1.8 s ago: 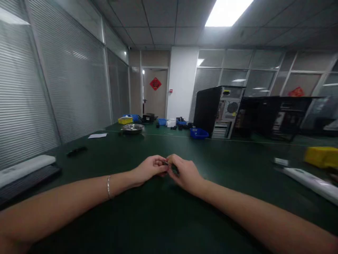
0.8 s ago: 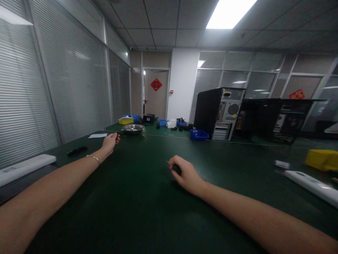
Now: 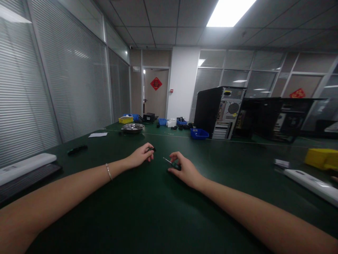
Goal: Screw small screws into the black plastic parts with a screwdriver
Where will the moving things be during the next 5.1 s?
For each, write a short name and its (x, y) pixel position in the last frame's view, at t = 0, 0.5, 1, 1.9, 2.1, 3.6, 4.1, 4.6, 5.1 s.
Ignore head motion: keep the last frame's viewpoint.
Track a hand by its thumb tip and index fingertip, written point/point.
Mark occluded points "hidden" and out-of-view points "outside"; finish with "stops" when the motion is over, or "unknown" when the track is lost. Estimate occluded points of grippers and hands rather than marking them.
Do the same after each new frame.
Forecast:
small black plastic part: (151, 150) (159, 159) stops
left hand: (155, 152)/(156, 151) (160, 162)/(165, 159) (161, 163)/(165, 159) (161, 163)/(165, 160) (161, 163)/(166, 160) (162, 162)/(164, 156) (159, 160)/(164, 152) (162, 165)/(168, 160) (161, 163)/(166, 159)

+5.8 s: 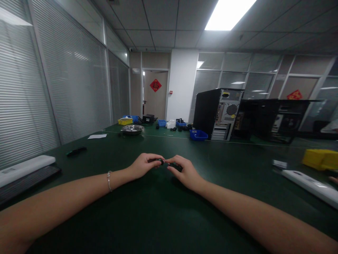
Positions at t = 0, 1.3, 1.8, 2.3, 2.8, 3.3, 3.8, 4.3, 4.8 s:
small black plastic part: (160, 161) (158, 180) (157, 166) (164, 167) (164, 167) (165, 163) (139, 139) (125, 141) (132, 143)
left hand: (160, 163)/(166, 161) (165, 195)/(162, 182) (159, 171)/(164, 164) (166, 177)/(169, 165) (165, 178)/(167, 166) (170, 168)/(172, 166) (141, 138)/(141, 139) (126, 137)/(129, 139) (133, 139)/(136, 143)
right hand: (170, 169)/(166, 163) (168, 184)/(168, 175) (169, 187)/(168, 177) (169, 169)/(173, 164) (168, 173)/(169, 168) (169, 173)/(166, 169) (176, 165)/(175, 163) (173, 170)/(170, 168) (170, 172)/(168, 170)

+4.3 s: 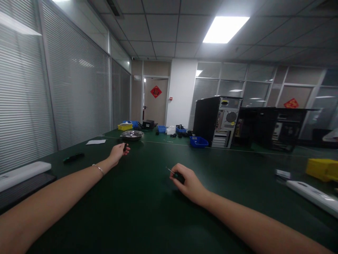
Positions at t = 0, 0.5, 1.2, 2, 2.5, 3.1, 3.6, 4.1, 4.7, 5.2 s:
small black plastic part: (125, 147) (131, 149) (159, 170) (160, 174) (160, 171) (159, 171) (159, 165) (165, 166) (163, 171) (162, 170)
left hand: (126, 144)/(129, 145) (133, 146)/(136, 150) (160, 174)/(164, 170) (163, 177)/(166, 174) (163, 175)/(165, 170) (162, 177)/(165, 168) (163, 171)/(166, 158) (164, 168)/(169, 164) (164, 174)/(169, 170) (162, 170)/(167, 169)
right hand: (174, 180)/(172, 177) (171, 182)/(169, 180) (172, 179)/(166, 173) (171, 181)/(165, 175) (171, 179)/(166, 174) (170, 181)/(163, 174) (174, 177)/(167, 171) (177, 177)/(171, 170) (174, 178)/(168, 171) (174, 178)/(167, 171)

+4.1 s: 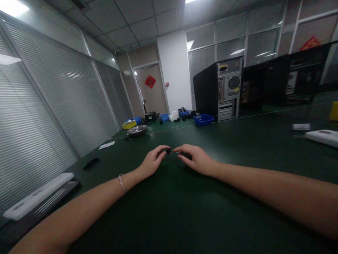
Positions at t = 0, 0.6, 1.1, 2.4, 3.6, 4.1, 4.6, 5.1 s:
small black plastic part: (167, 151) (166, 156) (165, 155) (168, 171) (167, 160) (168, 160) (169, 160) (170, 156)
left hand: (166, 153)/(171, 148) (167, 158)/(172, 154) (165, 155)/(170, 153) (169, 169)/(178, 171) (169, 169)/(172, 155) (172, 171)/(171, 157) (173, 171)/(170, 158) (170, 159)/(174, 153)
right hand: (181, 158)/(173, 153) (178, 159)/(171, 154) (177, 159)/(170, 155) (177, 159)/(171, 155) (179, 164)/(177, 158) (173, 163)/(174, 157) stops

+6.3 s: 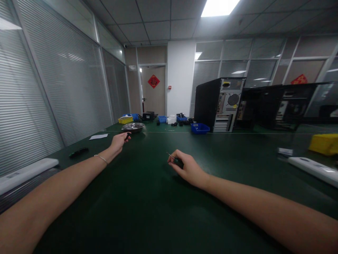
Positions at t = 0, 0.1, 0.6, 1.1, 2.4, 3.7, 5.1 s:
small black plastic part: (128, 134) (132, 137) (160, 155) (161, 157) (162, 156) (158, 153) (161, 157)
left hand: (130, 134)/(132, 134) (134, 135)/(137, 135) (161, 158)/(166, 156) (161, 159)/(166, 156) (162, 157)/(167, 154) (159, 158)/(164, 149) (162, 158)/(166, 155)
right hand: (172, 165)/(170, 162) (172, 165)/(170, 162) (173, 161)/(167, 153) (172, 164)/(165, 156) stops

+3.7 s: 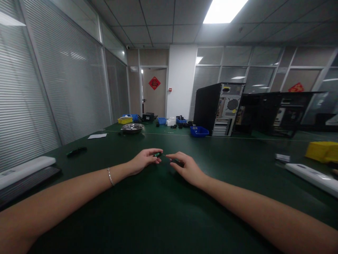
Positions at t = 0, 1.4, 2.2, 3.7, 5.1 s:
small black plastic part: (157, 155) (161, 159) (158, 165) (161, 163) (150, 141)
left hand: (159, 159)/(164, 151) (162, 160)/(166, 157) (161, 163)/(166, 168) (163, 172)/(165, 161) (149, 142)/(153, 139)
right hand: (172, 164)/(167, 157) (171, 166)/(165, 158) (173, 164)/(167, 157) (174, 170)/(171, 164) (172, 167)/(169, 163)

